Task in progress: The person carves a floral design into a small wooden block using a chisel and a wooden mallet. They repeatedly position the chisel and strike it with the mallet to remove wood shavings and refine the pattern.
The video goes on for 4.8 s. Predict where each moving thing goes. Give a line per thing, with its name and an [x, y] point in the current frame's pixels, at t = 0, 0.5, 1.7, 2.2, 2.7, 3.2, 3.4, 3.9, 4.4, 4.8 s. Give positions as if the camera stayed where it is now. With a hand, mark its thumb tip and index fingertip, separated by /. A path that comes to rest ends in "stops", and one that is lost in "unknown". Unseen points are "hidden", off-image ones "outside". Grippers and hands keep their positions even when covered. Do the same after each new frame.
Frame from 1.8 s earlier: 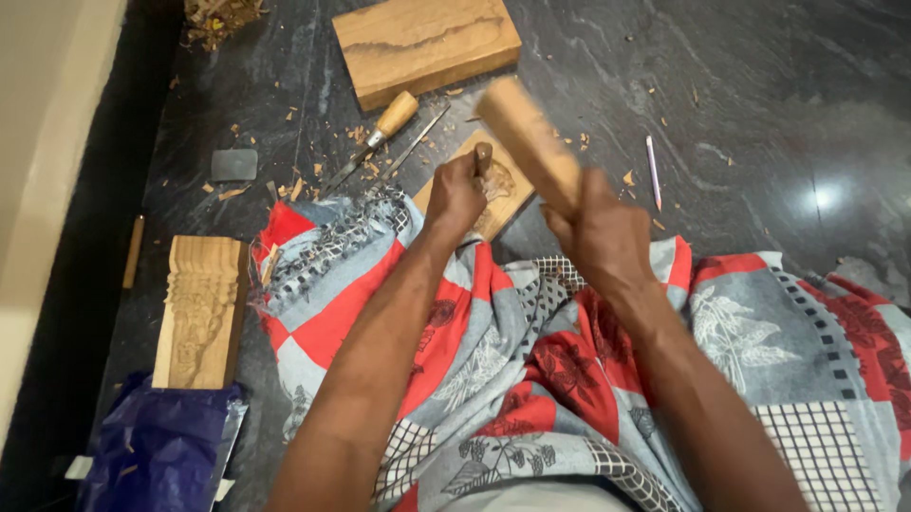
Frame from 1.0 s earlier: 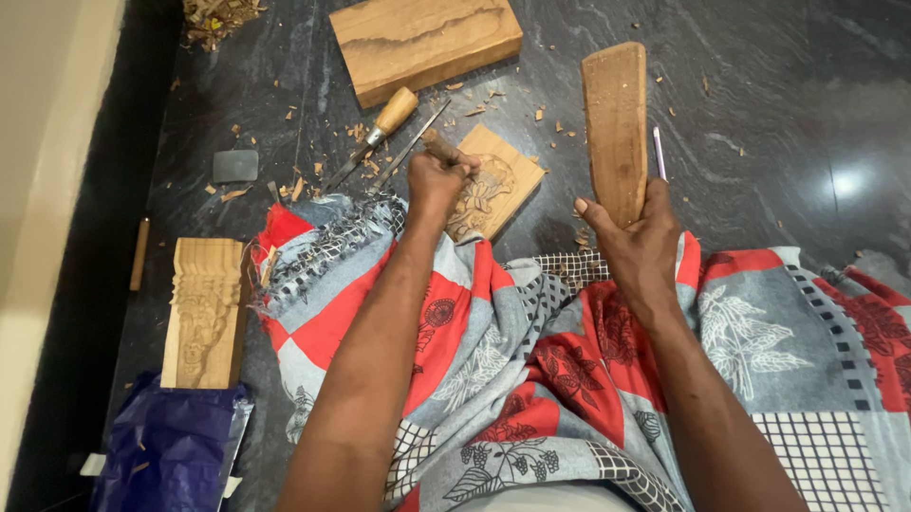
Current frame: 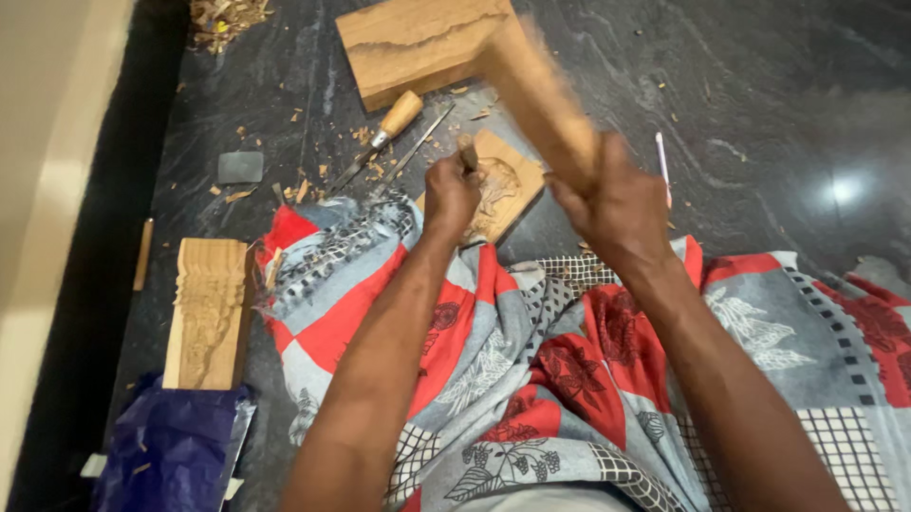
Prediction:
wooden mallet: [548, 114] [610, 134] [546, 155] [600, 145] [592, 146] [541, 167] [587, 143] [596, 145] [591, 148] [524, 162]
small chisel with dark brown handle: [470, 159] [448, 152] [477, 168] [446, 155] [449, 153] [488, 169] [438, 151] [442, 154] [448, 154] [473, 167]
right hand: [548, 181]/[595, 154] [584, 202]/[631, 196] [555, 215]/[596, 188] [581, 213]/[631, 202] [575, 214]/[622, 197] [556, 216]/[587, 203] [575, 214]/[626, 195] [576, 211]/[627, 194] [571, 211]/[619, 192] [549, 219]/[577, 193]

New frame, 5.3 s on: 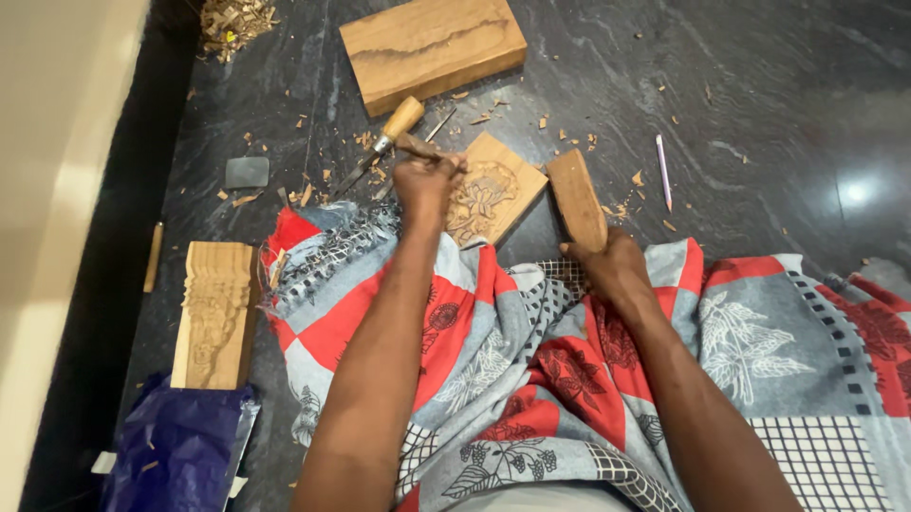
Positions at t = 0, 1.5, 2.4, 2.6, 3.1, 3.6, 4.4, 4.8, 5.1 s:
wooden mallet: [579, 206] [546, 156] [586, 176] [581, 176] [496, 148] [582, 210] stops
small chisel with dark brown handle: [427, 152] [437, 162] [438, 159] [439, 159] [462, 168] [411, 170] [435, 174] stops
left hand: [453, 158]/[455, 156] [452, 163]/[454, 163] [460, 168]/[462, 165] [463, 169]/[466, 167] [466, 174]/[470, 166] [438, 158]/[434, 161] [456, 171]/[446, 172] stops
right hand: [567, 247]/[582, 246] [539, 224]/[584, 203] [572, 230]/[606, 221] [568, 230]/[607, 221] [523, 205]/[556, 177] [573, 249]/[596, 250] stops

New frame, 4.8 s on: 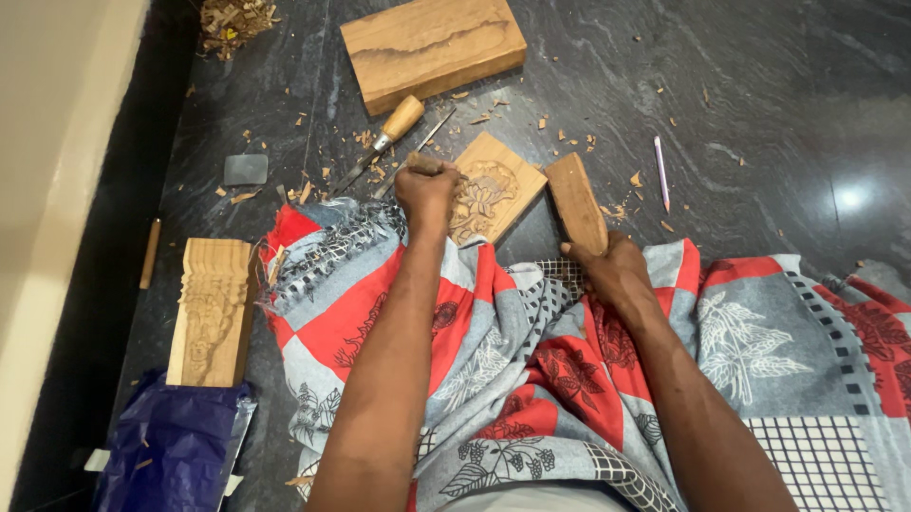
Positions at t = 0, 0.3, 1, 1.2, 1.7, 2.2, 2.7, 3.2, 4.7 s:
wooden mallet: [578, 209] [578, 208] [580, 202] [598, 171] [596, 39] [486, 37] [519, 53] [481, 50] [486, 36]
small chisel with dark brown handle: [433, 168] [431, 167] [433, 166] [433, 164] [439, 159] [441, 158] [444, 157] [449, 156] [447, 150]
right hand: [567, 246]/[588, 251] [567, 245]/[587, 248] [567, 242]/[583, 241] [576, 223]/[597, 215] [538, 73]/[599, 10] [506, 96]/[528, 25] [515, 102]/[560, 55] [498, 117]/[522, 49] [510, 85]/[525, 24]

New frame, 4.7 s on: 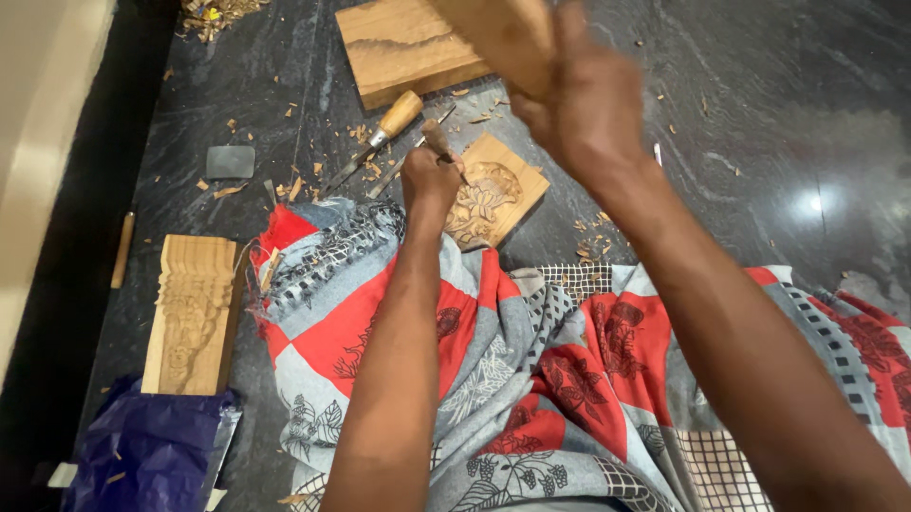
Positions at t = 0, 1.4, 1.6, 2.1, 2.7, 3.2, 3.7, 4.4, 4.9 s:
wooden mallet: [505, 36] [593, 206] stops
small chisel with dark brown handle: [444, 149] [451, 144] [478, 133] [475, 133] [485, 143] [477, 148] [477, 156] [477, 156] [504, 171]
left hand: [453, 161]/[457, 163] [455, 120]/[457, 116] [490, 114]/[492, 109] [488, 138]/[484, 126] [493, 147]/[496, 140] [491, 155]/[489, 155] [499, 168]/[486, 168] [494, 165]/[490, 169] [507, 178]/[505, 170]
right hand: [525, 88]/[548, 26] [574, 252]/[590, 246] stops

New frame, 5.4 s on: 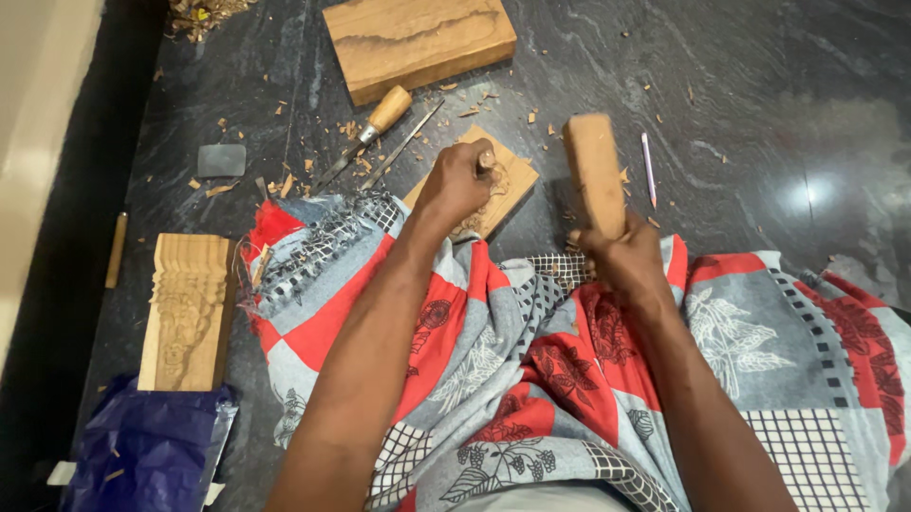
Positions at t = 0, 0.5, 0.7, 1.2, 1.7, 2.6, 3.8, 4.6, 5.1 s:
wooden mallet: [596, 182] [622, 103] [604, 104] [567, 154] [579, 155] [585, 156] [587, 156] [592, 223] [591, 222]
small chisel with dark brown handle: [485, 164] [488, 168] [485, 167] [469, 154] [463, 150] [468, 153] [478, 151] [458, 144] [464, 144]
left hand: [491, 171]/[488, 164] [486, 174]/[490, 167] [487, 177]/[488, 167] [479, 160]/[482, 160] [475, 159]/[478, 161] [472, 163]/[479, 167] [487, 160]/[485, 160] [471, 150]/[473, 151] [473, 152]/[472, 155]
right hand: [578, 236]/[588, 227] [586, 184]/[659, 145] [575, 181]/[651, 139] [574, 223]/[613, 179] [579, 221]/[621, 184] [583, 219]/[625, 185] [586, 220]/[628, 188] [571, 245]/[578, 252] [569, 243]/[577, 247]

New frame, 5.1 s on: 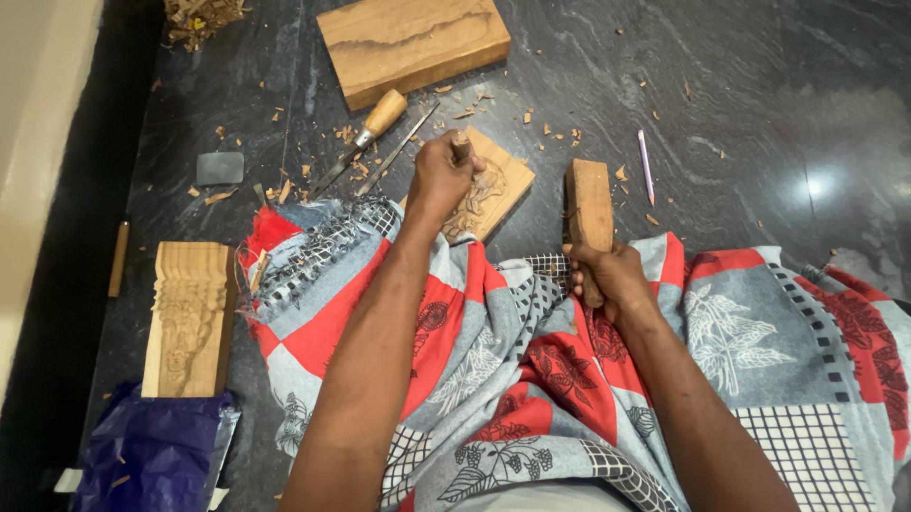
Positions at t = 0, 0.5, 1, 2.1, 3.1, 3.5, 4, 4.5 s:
wooden mallet: [591, 223] [590, 223] [590, 223] [582, 157] [584, 154] [586, 152] [503, 149] [581, 158]
right hand: [569, 245]/[578, 249] [568, 246]/[576, 247] [568, 247]/[576, 249] [575, 224]/[614, 192] [576, 223]/[615, 186] [579, 222]/[616, 185] [550, 195]/[568, 149] [578, 226]/[616, 190]

